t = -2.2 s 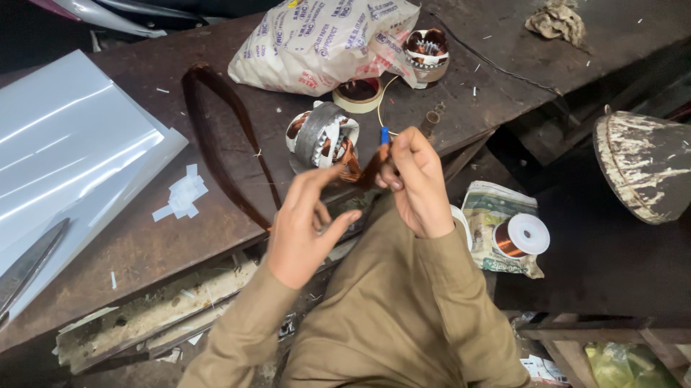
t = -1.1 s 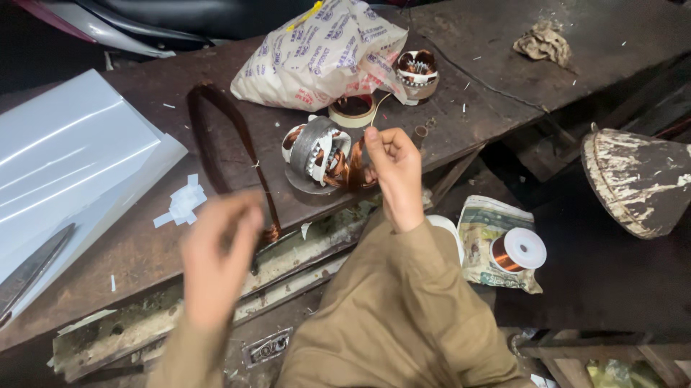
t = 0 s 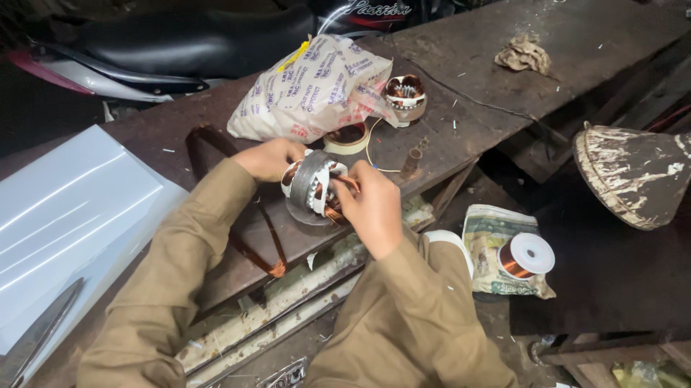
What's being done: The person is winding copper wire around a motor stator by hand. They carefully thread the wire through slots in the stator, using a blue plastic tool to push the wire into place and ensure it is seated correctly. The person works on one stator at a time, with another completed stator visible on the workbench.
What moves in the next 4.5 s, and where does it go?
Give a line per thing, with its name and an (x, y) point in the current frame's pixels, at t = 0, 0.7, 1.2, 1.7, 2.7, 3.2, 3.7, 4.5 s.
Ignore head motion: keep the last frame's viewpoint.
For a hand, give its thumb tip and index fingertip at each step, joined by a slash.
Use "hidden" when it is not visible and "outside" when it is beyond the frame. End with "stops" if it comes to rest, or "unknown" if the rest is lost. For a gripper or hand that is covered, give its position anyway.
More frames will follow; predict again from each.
left hand: (305, 180)/(303, 176) (299, 174)/(305, 164) (299, 179)/(309, 167) (300, 181)/(310, 165) (300, 181)/(311, 168) (300, 177)/(305, 159) stops
right hand: (335, 181)/(352, 179) (346, 187)/(342, 176) (352, 188)/(347, 176) (354, 189)/(352, 181) (350, 184)/(345, 175) (346, 184)/(340, 169) (347, 183)/(343, 170) (360, 192)/(348, 182)

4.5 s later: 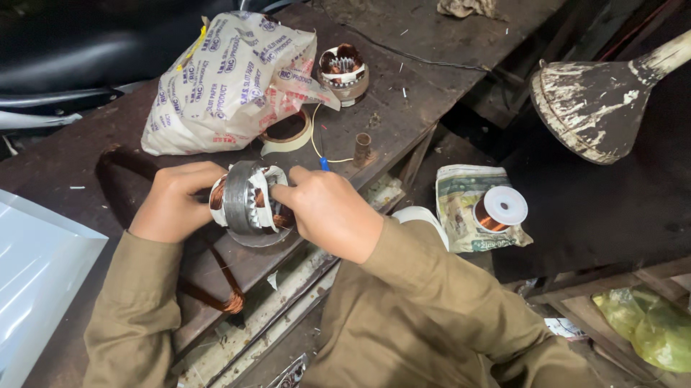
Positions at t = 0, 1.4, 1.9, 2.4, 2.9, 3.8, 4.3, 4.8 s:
blue-handled screwdriver: (324, 162) (324, 162) (324, 162) (324, 162) (324, 162) (324, 162) (332, 167) (327, 228)
right hand: (300, 208)/(282, 200) (290, 207)/(278, 196) (290, 208)/(274, 190) (283, 196)/(272, 184) (292, 204)/(278, 187) (296, 185)/(297, 177) (330, 173)/(334, 157) (331, 235)/(329, 214)

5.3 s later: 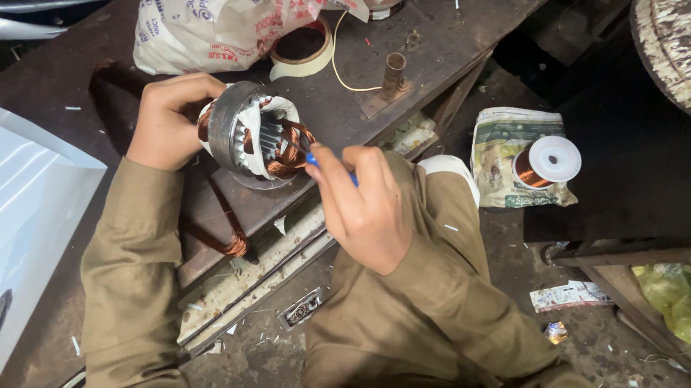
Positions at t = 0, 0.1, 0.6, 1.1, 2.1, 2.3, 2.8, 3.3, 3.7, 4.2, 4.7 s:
grey motor stator with copper windings: (245, 130) (244, 130) (247, 129) (248, 129) (260, 128) (253, 125) stops
blue-handled screwdriver: (313, 161) (311, 162) (309, 160) (310, 163) (312, 170) (318, 172) (317, 165) (316, 159) (315, 154) (339, 166) (355, 119)
left hand: (235, 118)/(228, 102) (235, 117)/(227, 100) (237, 119)/(228, 104) (235, 117)/(227, 101) (237, 118)/(232, 94) (231, 109)/(228, 91) (235, 108)/(234, 97) (240, 116)/(244, 76) (244, 107)/(250, 80) (241, 111)/(252, 75) (248, 100)/(247, 84)
right hand: (318, 175)/(320, 148) (324, 177)/(313, 147) (323, 177)/(314, 145) (314, 182)/(304, 149) (324, 195)/(283, 152) (330, 199)/(290, 152) (327, 178)/(296, 139) (319, 166)/(290, 127) (327, 189)/(296, 135) (344, 177)/(337, 152) (351, 120)/(348, 85)

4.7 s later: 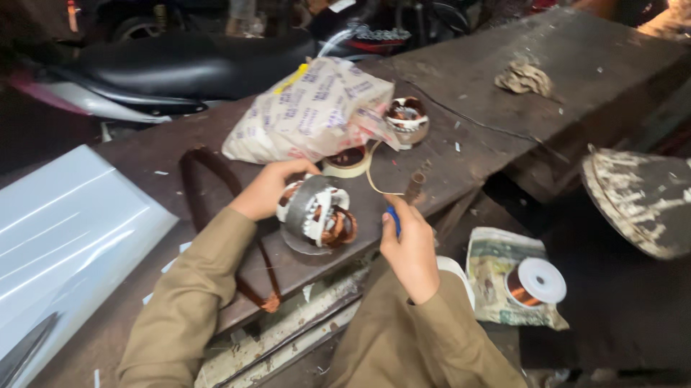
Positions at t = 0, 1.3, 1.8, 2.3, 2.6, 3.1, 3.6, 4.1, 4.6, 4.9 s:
small copper wire coil: (340, 227) (352, 212) (355, 216) (348, 224) (342, 229) (345, 225) (336, 231) (345, 225) stops
left hand: (315, 192)/(316, 182) (312, 189)/(313, 177) (309, 198)/(317, 177) (305, 203)/(318, 179) (306, 205)/(320, 177) (309, 208)/(324, 183) (318, 201)/(324, 189) (311, 203)/(323, 181) (309, 203)/(323, 180) (311, 209)/(324, 183)
right hand: (388, 215)/(389, 192) (336, 213)/(333, 184) (333, 205)/(335, 185) (335, 205)/(337, 187) (336, 208)/(340, 189) (336, 208)/(343, 191) (334, 210)/(338, 192) (340, 207)/(347, 192) stops

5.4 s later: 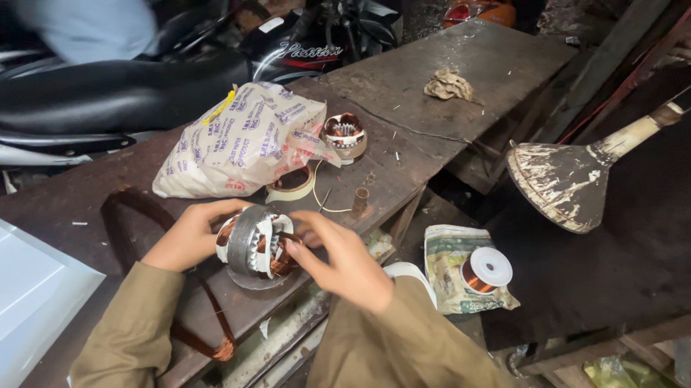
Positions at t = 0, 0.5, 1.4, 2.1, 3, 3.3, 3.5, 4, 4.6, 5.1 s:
left hand: (246, 241)/(256, 212) (207, 230)/(213, 204) outside outside outside outside outside outside outside outside/(343, 379)
right hand: (292, 250)/(295, 218) (374, 343)/(380, 338) (408, 347)/(397, 324) (373, 280)/(369, 275) outside outside outside outside outside outside

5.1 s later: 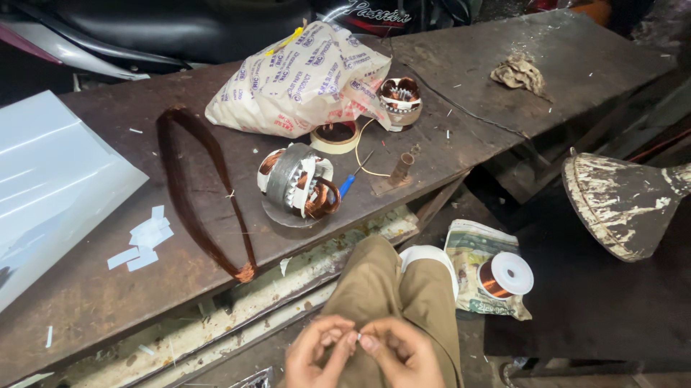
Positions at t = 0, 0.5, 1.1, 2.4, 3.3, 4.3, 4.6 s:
small white insulation paper strip: (357, 336) (328, 178) (320, 175) (324, 163) (328, 168) (324, 183) (323, 181)
left hand: (353, 336)/(348, 321) (273, 152)/(274, 109) (306, 162)/(315, 147) (305, 166)/(313, 151) (305, 166)/(315, 148) (300, 169)/(310, 152) (302, 171)/(310, 152)
right hand: (366, 342)/(364, 337) (336, 190)/(336, 183) (339, 203)/(332, 192) (325, 189)/(330, 185) (330, 191)/(328, 183) (331, 188)/(333, 183) (328, 183)/(336, 183)

